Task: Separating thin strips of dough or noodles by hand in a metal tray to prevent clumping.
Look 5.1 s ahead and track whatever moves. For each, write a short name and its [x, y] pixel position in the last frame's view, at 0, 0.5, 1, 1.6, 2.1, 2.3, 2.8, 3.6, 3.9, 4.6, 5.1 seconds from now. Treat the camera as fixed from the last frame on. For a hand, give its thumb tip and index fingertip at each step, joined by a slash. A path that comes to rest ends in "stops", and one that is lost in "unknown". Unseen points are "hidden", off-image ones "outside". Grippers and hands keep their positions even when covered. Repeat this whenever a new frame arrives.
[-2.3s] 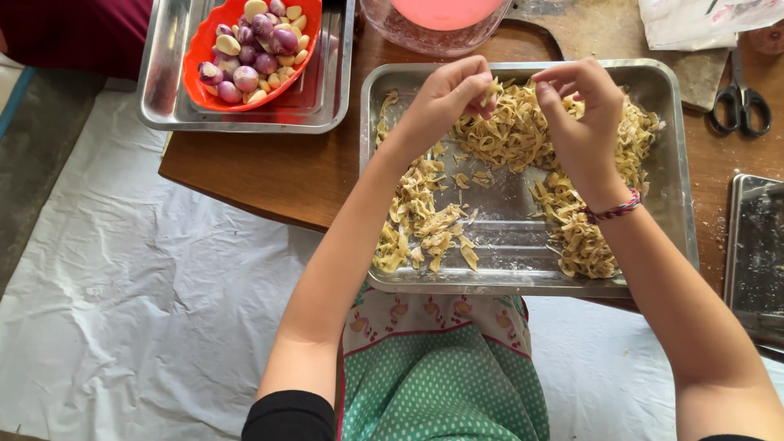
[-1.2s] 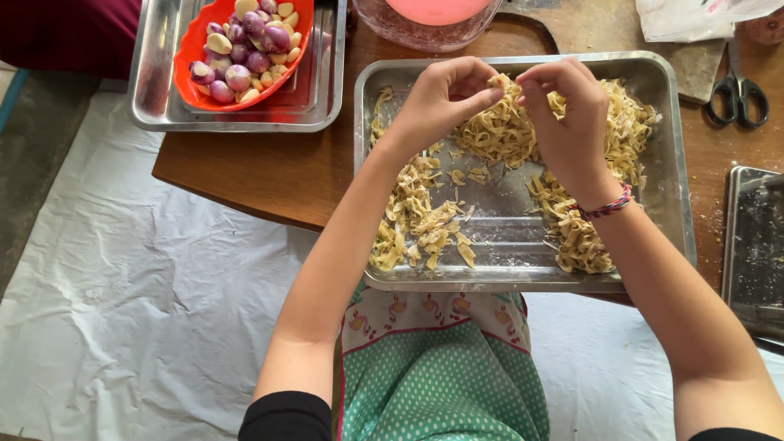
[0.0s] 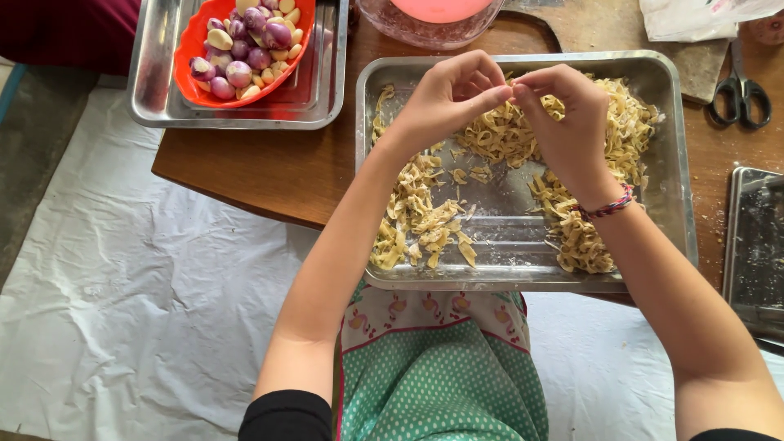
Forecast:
left hand: [515, 94]/[502, 95] [513, 98]/[506, 79] [510, 101]/[513, 75] [510, 110]/[507, 94] [515, 95]/[502, 93] [518, 102]/[511, 89] [510, 98]/[514, 78] [510, 95]/[513, 67] [503, 90]/[511, 65] [509, 98]/[506, 80] [504, 100]/[503, 95]
right hand: [511, 86]/[517, 87] [509, 89]/[513, 93] [520, 84]/[518, 81] [508, 92]/[514, 90] [509, 89]/[516, 87] [509, 97]/[526, 67] [513, 92]/[529, 69] [514, 84]/[511, 68] [504, 95]/[513, 80] [515, 109]/[509, 107] [509, 155]/[516, 152]

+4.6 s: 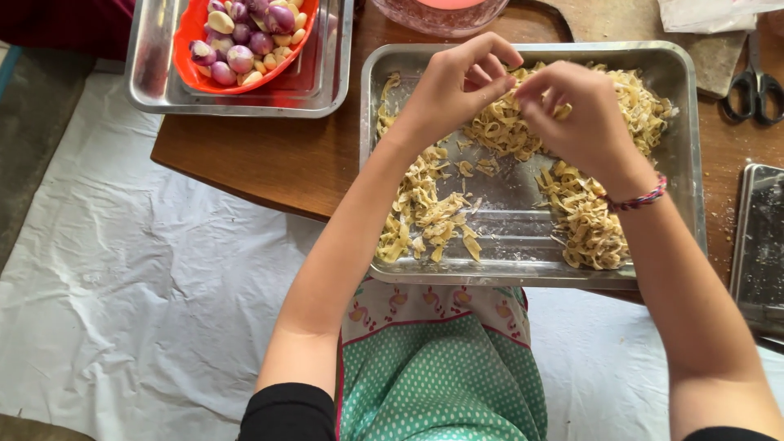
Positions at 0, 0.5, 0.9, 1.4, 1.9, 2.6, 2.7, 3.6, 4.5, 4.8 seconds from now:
small clump of yellow noodle strips: hidden [530, 135] [531, 82] [526, 77] [523, 77] [526, 79] [528, 77] [518, 83] [520, 81] [523, 76]
left hand: [519, 89]/[517, 70] [513, 91]/[513, 86] [534, 111]/[525, 86] [528, 92]/[520, 85] [522, 88]/[529, 85] [524, 91]/[527, 89] [524, 89]/[526, 88] [515, 85]/[507, 98] [513, 92]/[496, 95] [515, 84]/[500, 82]
right hand: [524, 101]/[518, 99] [516, 149]/[523, 145] [538, 74]/[543, 70] [528, 73]/[546, 67] [522, 81]/[531, 81] [528, 74]/[534, 77] [534, 68]/[538, 76] [516, 90]/[528, 71] [548, 78]/[544, 63] [551, 80]/[542, 67]

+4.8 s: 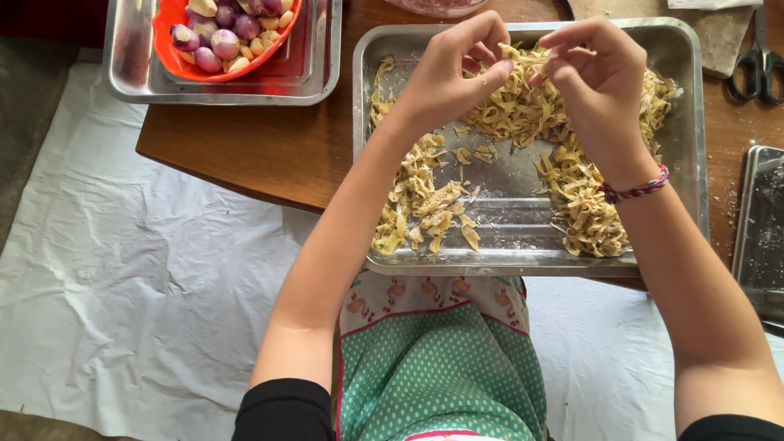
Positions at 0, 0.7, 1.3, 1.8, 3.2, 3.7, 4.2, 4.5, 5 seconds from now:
left hand: [514, 65]/[498, 63] [527, 71]/[519, 69] [520, 71]/[527, 67] [518, 67]/[522, 69] [525, 72]/[522, 72] [519, 66]/[514, 71] [536, 76]/[532, 66] [531, 73]/[524, 69] [519, 61]/[515, 68]
right hand: [552, 61]/[542, 46] [519, 62]/[532, 56] [516, 63]/[532, 63] [540, 56]/[537, 61] [515, 67]/[529, 63] [523, 60]/[535, 57] [527, 63]/[540, 51] [526, 61]/[543, 48] [556, 57]/[551, 45]

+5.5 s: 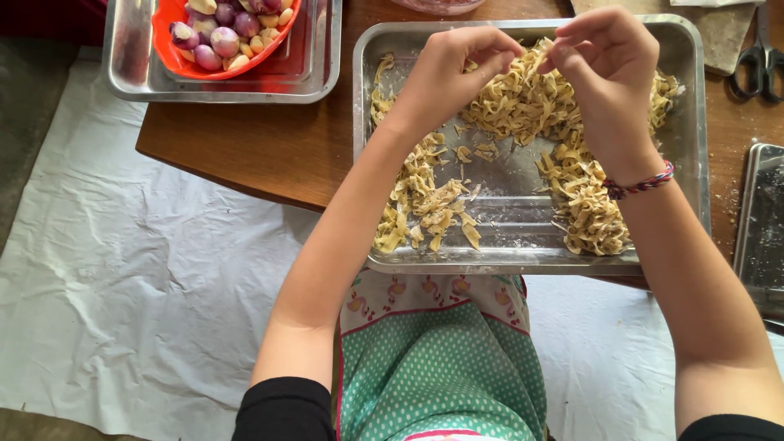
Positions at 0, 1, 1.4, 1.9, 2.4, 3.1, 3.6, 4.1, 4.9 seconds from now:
small clump of yellow noodle strips: [539, 53] [558, 53] [558, 50] [537, 64] [532, 57] [525, 53] [526, 55] [522, 55] [520, 56]
left hand: [515, 63]/[522, 59] [523, 55]/[519, 65] [528, 64]/[522, 77] [529, 90]/[526, 89] [527, 73]/[519, 74] [523, 70]/[525, 59] [520, 65]/[523, 53] [521, 70]/[520, 58] [516, 59]/[514, 11]
right hand: [555, 45]/[559, 38] [569, 50]/[576, 38] [566, 45]/[569, 37] [540, 45]/[555, 45] [529, 55]/[547, 48] [518, 67]/[525, 63] [525, 65]/[532, 67] [513, 70]/[521, 66] [527, 63]/[528, 60]

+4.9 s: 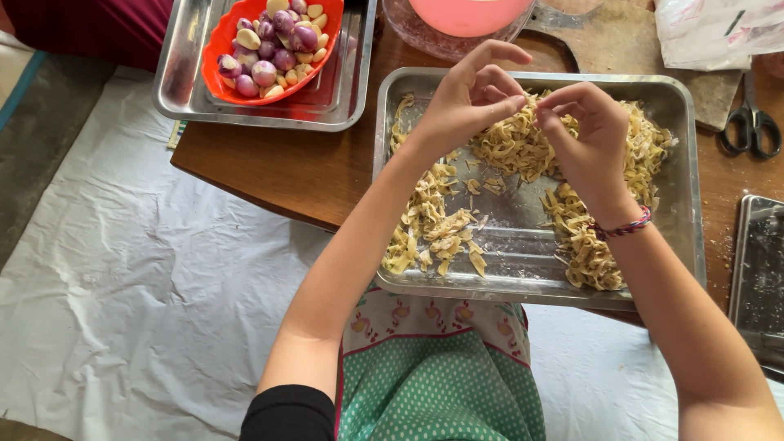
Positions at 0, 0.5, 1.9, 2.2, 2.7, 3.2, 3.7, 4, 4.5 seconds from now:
small clump of yellow noodle strips: [532, 102] [532, 105] [516, 120] [512, 127] [511, 124] [514, 114] [519, 109] [521, 109] [523, 102]
left hand: [528, 104]/[528, 65] [532, 111]/[533, 71] [525, 109]/[524, 78] [525, 117]/[524, 86] [521, 114]/[521, 76] [517, 90]/[512, 57] [520, 94]/[522, 55] [521, 97]/[530, 62] [527, 107]/[536, 91]
right hand: [537, 108]/[539, 106] [528, 108]/[539, 100] [516, 119]/[520, 121] [512, 125]/[514, 123] [511, 127]/[516, 127] [513, 127]/[517, 127] [514, 119]/[526, 108] [532, 112]/[538, 81] [534, 112]/[526, 104]

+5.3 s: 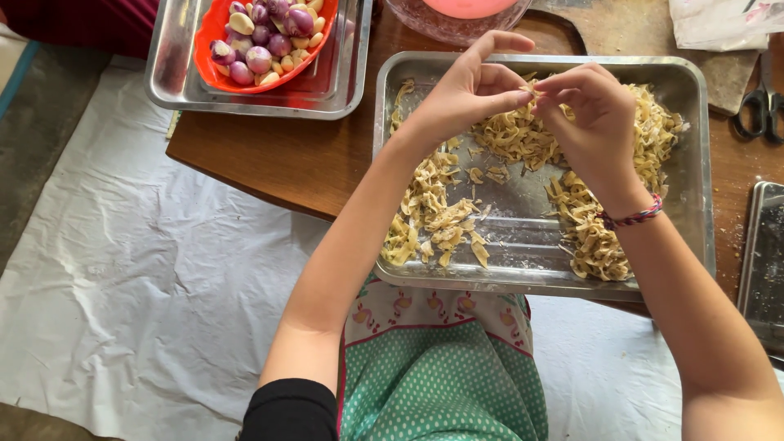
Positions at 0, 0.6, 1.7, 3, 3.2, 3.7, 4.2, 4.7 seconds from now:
short yellow noodle piece: hidden hidden [474, 175] [474, 175] [474, 175] [467, 172] [461, 168] [521, 98]
left hand: [532, 98]/[535, 49] [546, 108]/[540, 46] [531, 98]/[537, 58] [512, 100]/[512, 80] [493, 88]/[511, 69] [492, 62]/[496, 50] [488, 58]/[495, 49] [524, 94]/[525, 104]
right hand: [532, 98]/[536, 87] [535, 92]/[539, 91] [557, 78]/[552, 86] [521, 108]/[528, 111] [523, 109]/[517, 114] [458, 178]/[442, 144] [465, 163]/[452, 162] [514, 108]/[524, 99]

